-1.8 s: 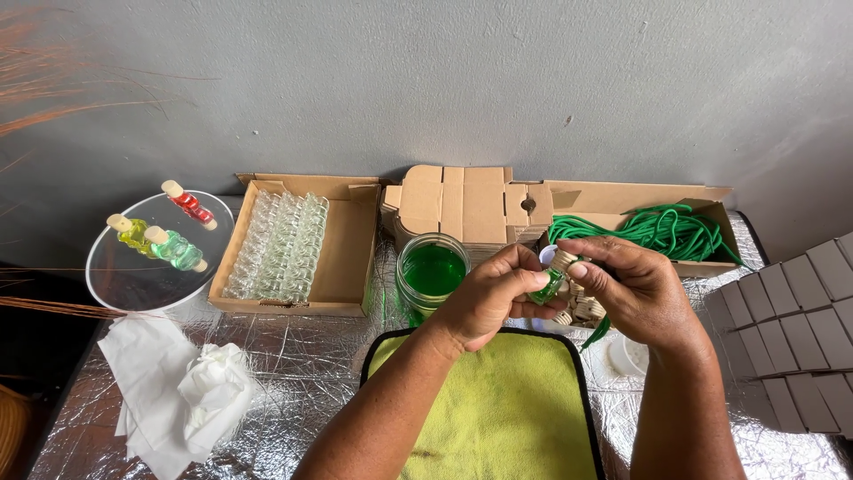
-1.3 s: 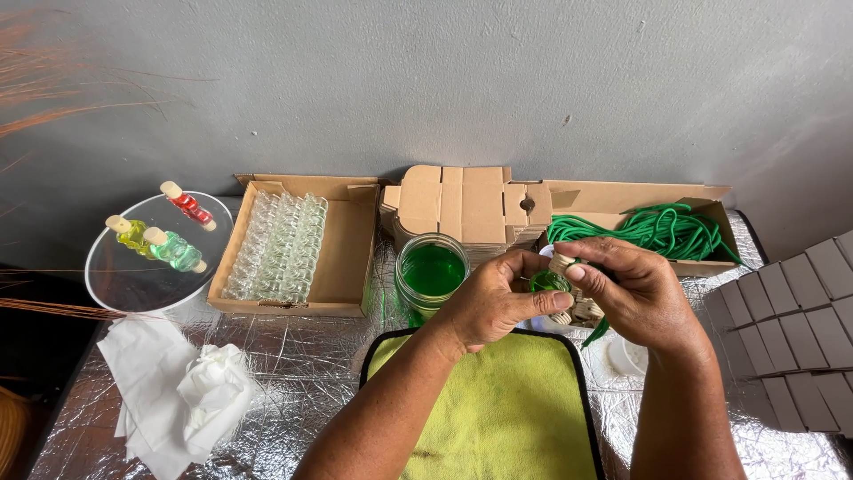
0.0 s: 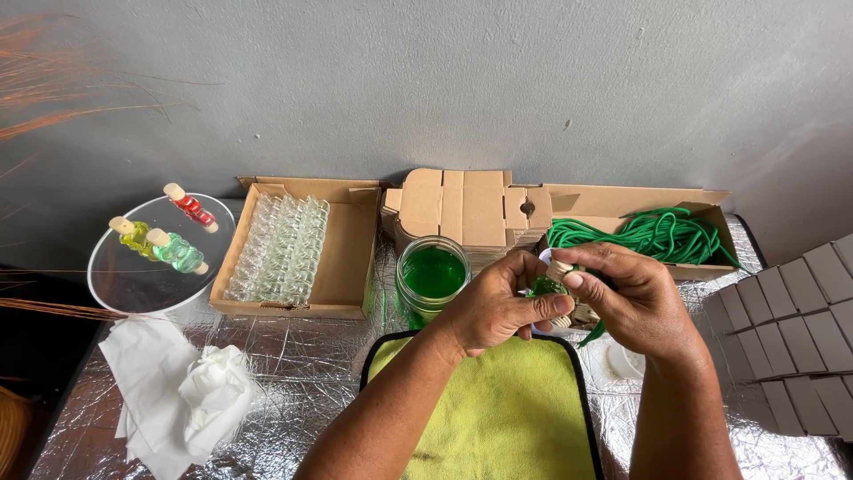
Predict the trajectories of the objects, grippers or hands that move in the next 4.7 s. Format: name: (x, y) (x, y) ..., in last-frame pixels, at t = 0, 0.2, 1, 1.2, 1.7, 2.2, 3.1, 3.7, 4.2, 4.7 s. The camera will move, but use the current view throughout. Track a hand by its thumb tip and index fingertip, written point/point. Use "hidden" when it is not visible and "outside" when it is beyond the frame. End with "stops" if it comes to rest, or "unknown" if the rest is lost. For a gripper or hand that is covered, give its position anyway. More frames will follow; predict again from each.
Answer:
small green bottle with wooden cap and green cord: (549, 283) (544, 282) (554, 278) (550, 278) (547, 273) (545, 272) (539, 274) (539, 280) (504, 301) (498, 300)
left hand: (568, 302)/(551, 284) (571, 300)/(544, 283) (563, 292)/(555, 256) (575, 301)/(558, 255) (566, 292)/(544, 244) (556, 283)/(538, 262) (544, 286)/(532, 266) (535, 304)/(534, 273) (417, 212)/(425, 216) (407, 209)/(396, 208)
right hand: (566, 277)/(558, 253) (564, 278)/(555, 256) (571, 271)/(564, 249) (566, 274)/(560, 251) (552, 293)/(554, 241) (547, 284)/(548, 251) (543, 285)/(541, 253) (542, 292)/(543, 262) (506, 309)/(500, 292) (497, 304)/(498, 288)

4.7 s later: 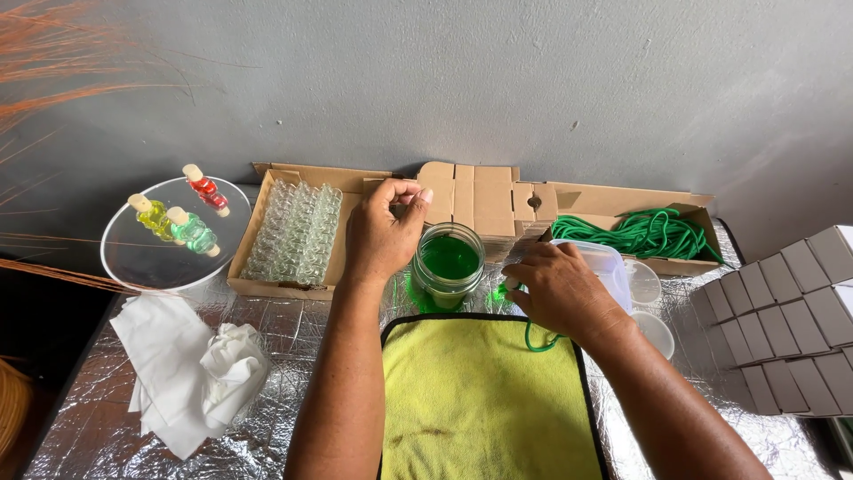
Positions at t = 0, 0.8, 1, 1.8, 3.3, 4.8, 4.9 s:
foldable cardboard box blank: (477, 200) (472, 195) (473, 193) (545, 179) (497, 424) stops
left hand: (431, 194)/(418, 194) (410, 201)/(396, 189) (404, 188)/(395, 185) (425, 187)/(428, 188) (460, 404)/(454, 369) (467, 414)/(472, 370) (480, 419)/(481, 372)
right hand: (506, 290)/(507, 276) (500, 229)/(499, 211) (501, 215)/(502, 210) (612, 185)/(606, 181) (547, 401)/(537, 359) (513, 436)/(508, 408) (513, 436)/(507, 408)

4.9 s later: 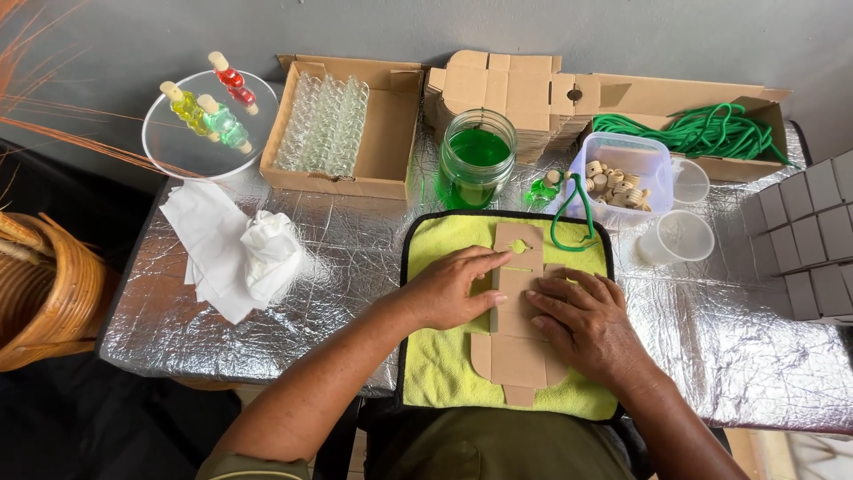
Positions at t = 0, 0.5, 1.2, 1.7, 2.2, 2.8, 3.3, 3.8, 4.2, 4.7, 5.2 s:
left hand: (501, 296)/(505, 257) (503, 295)/(507, 254) (503, 296)/(507, 256) (504, 296)/(509, 255) (500, 294)/(506, 252) (501, 295)/(506, 255) (499, 295)/(506, 252) (497, 297)/(496, 247) (494, 297)/(498, 237) (493, 296)/(502, 254) (495, 297)/(500, 274)
right hand: (533, 321)/(529, 297) (556, 298)/(564, 252) (575, 291)/(561, 270) (553, 281)/(535, 264) (557, 266)/(543, 239) (556, 260)/(545, 237) (549, 260)/(537, 245) (557, 256)/(546, 256) (560, 271)/(545, 253) (557, 277)/(547, 262) (538, 285)/(538, 263)

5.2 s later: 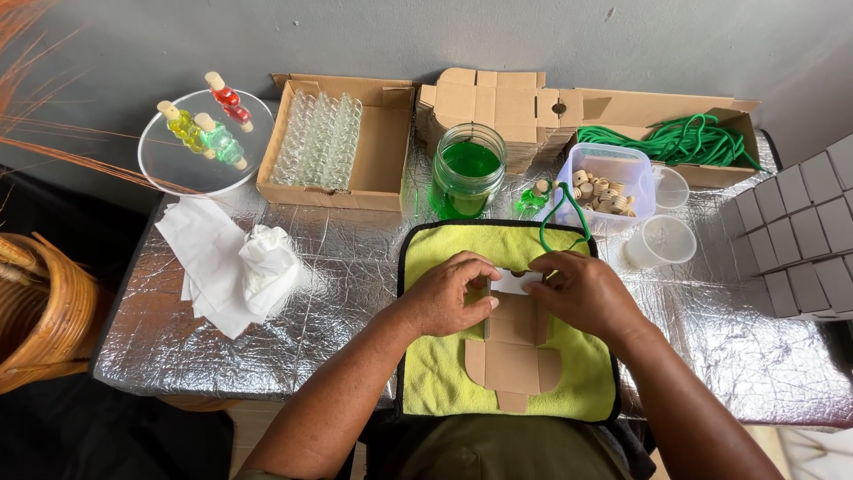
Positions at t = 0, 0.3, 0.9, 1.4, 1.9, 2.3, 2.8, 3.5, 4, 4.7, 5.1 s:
foldable cardboard box blank: (513, 332) (513, 333) (514, 333) (508, 329) (501, 292) (487, 288) (486, 289) (487, 288) (502, 305) (505, 301) (533, 286)
left hand: (490, 306)/(494, 283) (489, 306)/(493, 286) (490, 305)/(493, 285) (497, 306)/(500, 278) (487, 264)/(496, 265) (522, 281)/(514, 286) (525, 283)/(515, 288) (524, 280)/(515, 288) (497, 278)/(498, 258) (508, 303)/(481, 251) (505, 336)/(501, 310)
right hand: (531, 293)/(530, 272) (524, 285)/(527, 272) (509, 281)/(527, 278) (525, 274)/(540, 268) (553, 289)/(538, 275) (542, 293)/(534, 276) (538, 288)/(534, 280) (538, 286)/(530, 286) (551, 301)/(545, 300) (528, 296)/(535, 259) (543, 258)/(533, 244)

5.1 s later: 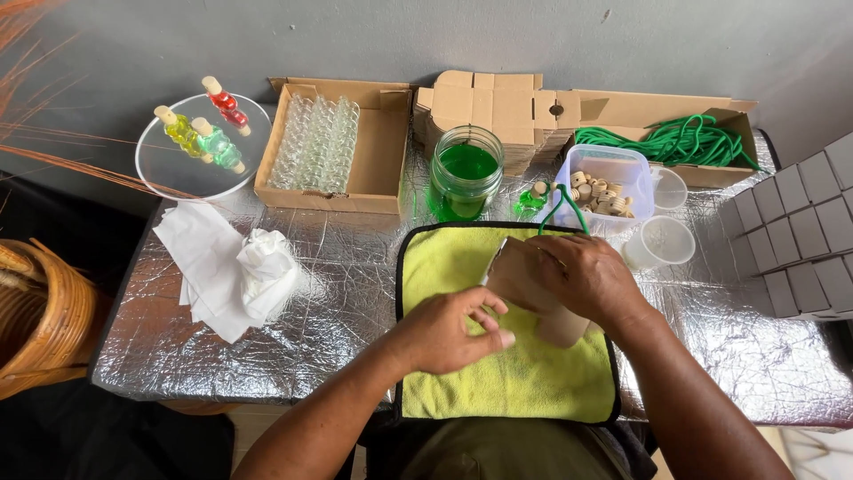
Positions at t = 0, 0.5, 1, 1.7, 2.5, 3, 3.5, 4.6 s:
foldable cardboard box blank: (530, 285) (529, 281) (544, 276) (547, 276) (541, 281) (537, 282) (530, 292) (525, 290)
left hand: (502, 336)/(498, 309) (484, 270)/(483, 272) (487, 266)/(481, 271) (486, 265)/(482, 268) (503, 317)/(493, 247) (495, 322)/(483, 259) (515, 347)/(480, 292) (516, 352)/(509, 282)
right hand: (540, 257)/(530, 243) (532, 253)/(515, 244) (500, 272)/(491, 267) (498, 265)/(496, 269) (571, 281)/(566, 264) (577, 286)/(569, 264) (551, 271)/(535, 253) (559, 290)/(546, 276)

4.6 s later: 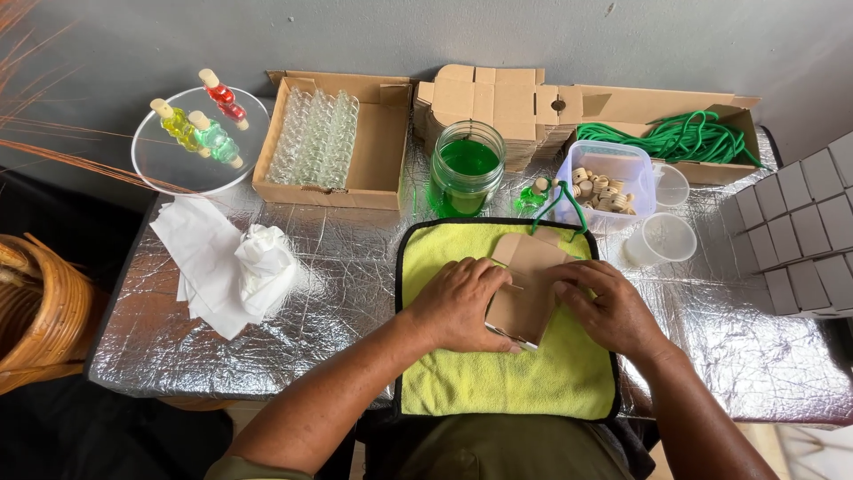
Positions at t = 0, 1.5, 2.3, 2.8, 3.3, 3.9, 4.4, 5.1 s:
foldable cardboard box blank: (525, 288) (525, 299) (525, 300) (527, 299) (528, 300) (529, 298) (529, 298) (525, 307)
left hand: (516, 350)/(509, 280) (527, 367)/(507, 304) (497, 280)/(488, 262) (500, 263)/(500, 257) (505, 264)/(508, 241) (508, 267)/(509, 244) stops
right hand: (559, 288)/(546, 274) (549, 310)/(533, 306) (548, 309)/(535, 306) (546, 310)/(531, 304) (564, 300)/(562, 281) (551, 286)/(537, 271) (552, 272)/(542, 237) (549, 278)/(540, 255)

